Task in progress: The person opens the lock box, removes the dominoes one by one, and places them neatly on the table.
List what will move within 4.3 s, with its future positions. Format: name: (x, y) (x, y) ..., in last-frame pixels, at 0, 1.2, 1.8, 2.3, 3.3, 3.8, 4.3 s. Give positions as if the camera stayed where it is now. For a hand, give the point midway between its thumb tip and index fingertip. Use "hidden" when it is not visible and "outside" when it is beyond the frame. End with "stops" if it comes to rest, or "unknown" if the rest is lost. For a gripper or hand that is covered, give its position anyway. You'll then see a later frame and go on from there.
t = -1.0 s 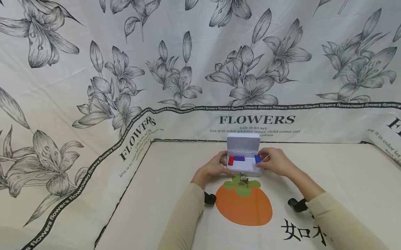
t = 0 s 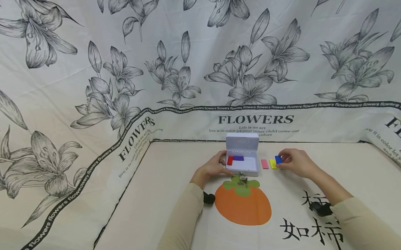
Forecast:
blue domino: (279, 160) (291, 161) stops
right hand: (282, 161) (294, 162) (294, 163) (294, 163) (297, 164) (296, 164) (284, 162)

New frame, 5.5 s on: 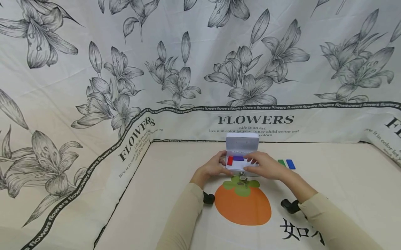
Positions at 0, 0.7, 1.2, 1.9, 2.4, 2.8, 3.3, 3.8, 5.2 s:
right hand: (249, 164) (238, 162) (237, 163) stops

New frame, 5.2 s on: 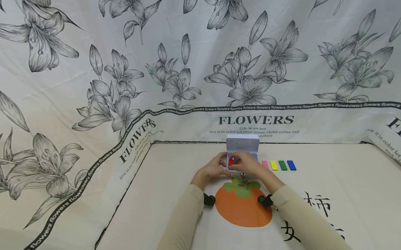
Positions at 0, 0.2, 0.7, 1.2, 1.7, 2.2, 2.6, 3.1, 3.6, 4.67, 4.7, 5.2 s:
red domino: (231, 162) (232, 162) (235, 159) (240, 160) (251, 160) (261, 162) (272, 163) (284, 163) (293, 162) (300, 162) stops
right hand: (235, 164) (235, 163) (239, 160) (244, 161) (254, 161) (264, 164) (274, 165) (286, 165) (295, 164) (303, 163) stops

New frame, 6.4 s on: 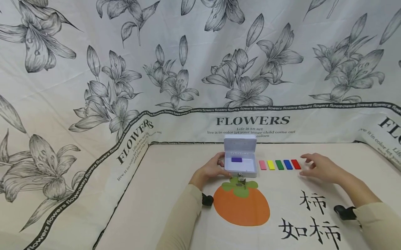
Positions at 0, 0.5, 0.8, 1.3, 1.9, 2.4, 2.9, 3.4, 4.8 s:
right hand: (305, 165) (295, 164) (285, 164) (270, 165) (256, 163) (247, 162) (242, 162) (240, 162) (234, 163)

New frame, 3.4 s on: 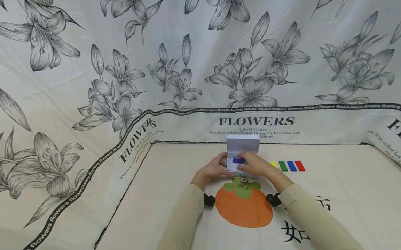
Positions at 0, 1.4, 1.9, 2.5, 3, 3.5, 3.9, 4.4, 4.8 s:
purple domino: (238, 160) (232, 163) (231, 163) (230, 162) (231, 161) (234, 161) (237, 161) (242, 161) (248, 162)
right hand: (242, 162) (237, 163) (235, 164) (235, 165) (235, 163) (238, 162) (241, 162) (246, 163) (252, 163)

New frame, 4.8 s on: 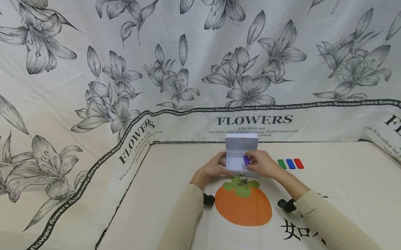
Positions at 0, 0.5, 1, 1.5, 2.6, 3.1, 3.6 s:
purple domino: (247, 160) (251, 160) (257, 161) (263, 162) (301, 161) (310, 162) (307, 162)
right hand: (250, 162) (255, 161) (260, 162) (266, 163) (304, 162) (314, 163) (311, 164)

